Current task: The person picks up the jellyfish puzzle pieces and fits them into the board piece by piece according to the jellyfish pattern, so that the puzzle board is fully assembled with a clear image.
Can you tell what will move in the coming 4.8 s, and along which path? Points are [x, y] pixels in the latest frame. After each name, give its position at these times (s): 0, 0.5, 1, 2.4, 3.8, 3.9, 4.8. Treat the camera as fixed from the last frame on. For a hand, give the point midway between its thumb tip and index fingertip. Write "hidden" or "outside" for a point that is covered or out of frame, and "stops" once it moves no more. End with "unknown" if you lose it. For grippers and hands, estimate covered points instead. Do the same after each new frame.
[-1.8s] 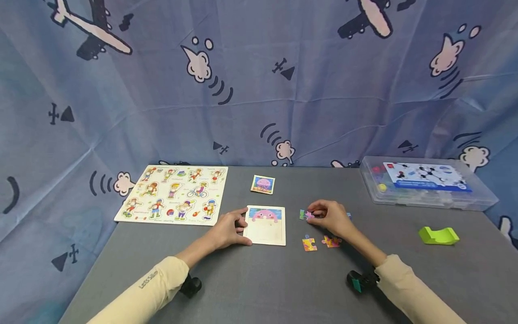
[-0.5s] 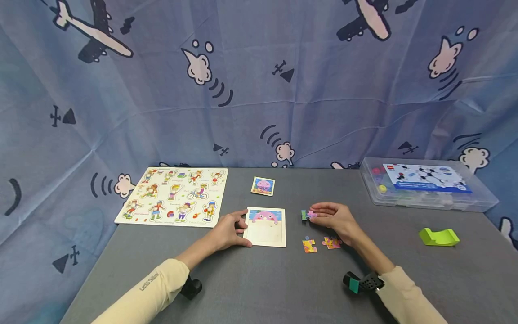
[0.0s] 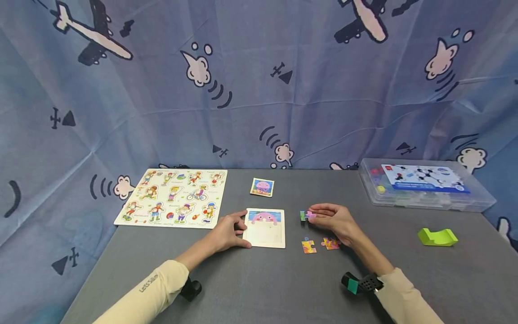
green and pink puzzle piece: [307, 216] [301, 216] [292, 215] [266, 218] [253, 224] stops
right hand: [318, 214] [313, 215] [303, 214] [278, 217] [264, 223] [264, 221] [268, 218]

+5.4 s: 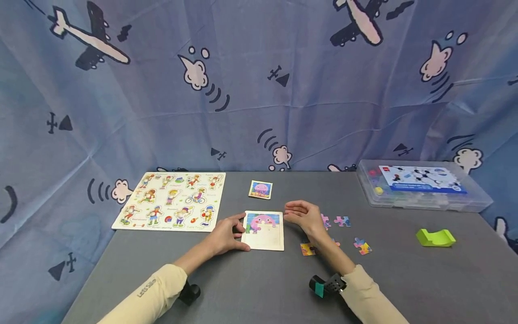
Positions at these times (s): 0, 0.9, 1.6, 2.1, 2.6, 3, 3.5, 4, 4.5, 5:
pink puzzle piece: [326, 221] [326, 221] [326, 221] [323, 219] [325, 212] [326, 211] [322, 214] [312, 217] [297, 217] [282, 220]
right hand: [294, 211] [334, 213] [334, 219] [335, 218] [339, 210] [339, 209] [336, 213] [325, 216] [311, 217] [297, 221]

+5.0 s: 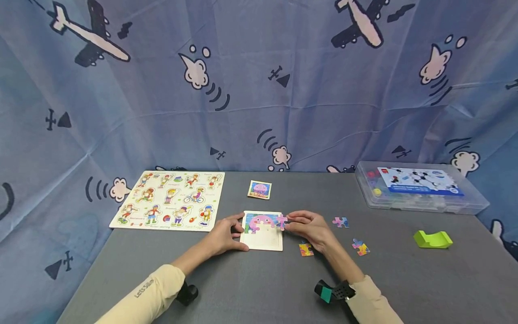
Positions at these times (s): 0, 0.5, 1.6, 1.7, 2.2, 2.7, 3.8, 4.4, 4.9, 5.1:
pink puzzle piece: [282, 221] [269, 221] [261, 228] stops
right hand: [296, 221] [282, 223] [274, 227] [275, 226] [271, 225] [272, 222] [338, 210] [354, 219] stops

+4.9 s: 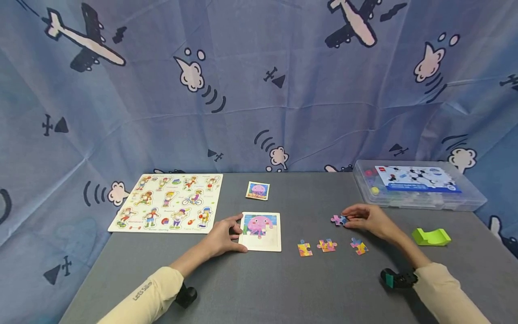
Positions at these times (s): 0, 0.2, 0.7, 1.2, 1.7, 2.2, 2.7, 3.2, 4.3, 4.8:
pink and blue puzzle piece: [339, 220] [340, 220] [336, 222] [327, 224] [315, 222] [294, 222] [276, 225] [271, 227] stops
right hand: [352, 218] [353, 218] [351, 220] [342, 222] [329, 221] [309, 221] [291, 224] [283, 226] stops

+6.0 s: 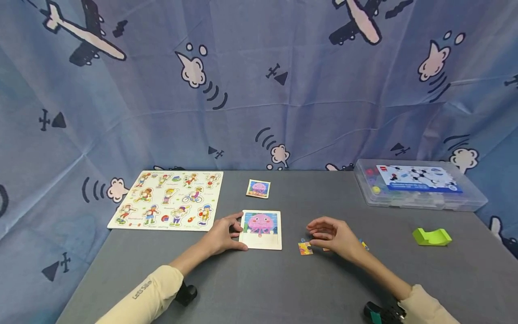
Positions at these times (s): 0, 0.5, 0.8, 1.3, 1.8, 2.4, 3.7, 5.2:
yellow and orange corner puzzle piece: [305, 248] [305, 248] [305, 248] [301, 242] [293, 238] [276, 235] [249, 237] [249, 239]
right hand: [317, 234] [316, 245] [315, 247] [312, 241] [306, 237] [289, 233] [260, 236] [272, 229]

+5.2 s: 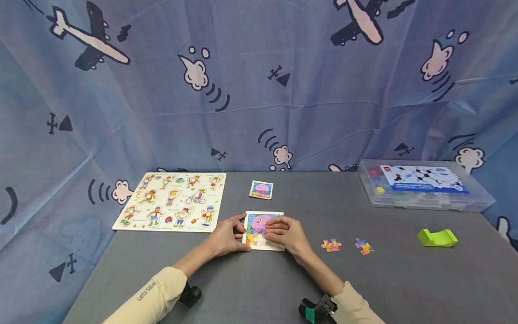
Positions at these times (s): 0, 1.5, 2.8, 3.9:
orange and pink puzzle piece: [331, 245] [331, 245] [330, 241] [315, 237]
right hand: [275, 229] [346, 239] [343, 239] [329, 236]

